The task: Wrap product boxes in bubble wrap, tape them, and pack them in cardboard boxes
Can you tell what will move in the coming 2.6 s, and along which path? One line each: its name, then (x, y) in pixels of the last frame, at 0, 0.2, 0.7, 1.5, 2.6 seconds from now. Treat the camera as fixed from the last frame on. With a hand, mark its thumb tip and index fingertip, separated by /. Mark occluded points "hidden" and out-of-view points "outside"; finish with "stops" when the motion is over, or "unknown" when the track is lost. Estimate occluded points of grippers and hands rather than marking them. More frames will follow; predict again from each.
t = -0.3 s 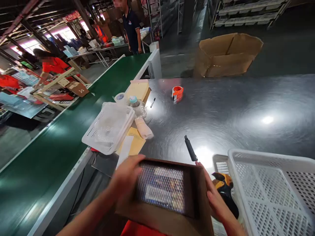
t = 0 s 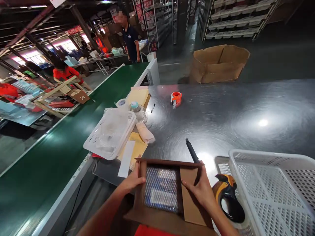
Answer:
bubble-wrapped product package: (162, 189) (165, 189) (164, 200) hidden hidden
small brown cardboard box: (168, 195) (168, 195) (169, 200) (162, 191) (167, 206)
yellow and black tape dispenser: (228, 199) (228, 199) (228, 199) (228, 199) (176, 196)
left hand: (145, 175)/(141, 156) (155, 175)/(139, 153) (139, 218)/(150, 175) (142, 176)/(141, 164) (149, 179)/(147, 163)
right hand: (183, 177)/(199, 160) (190, 181)/(204, 163) (198, 192)/(200, 188) (185, 188)/(195, 174) (200, 198)/(202, 210)

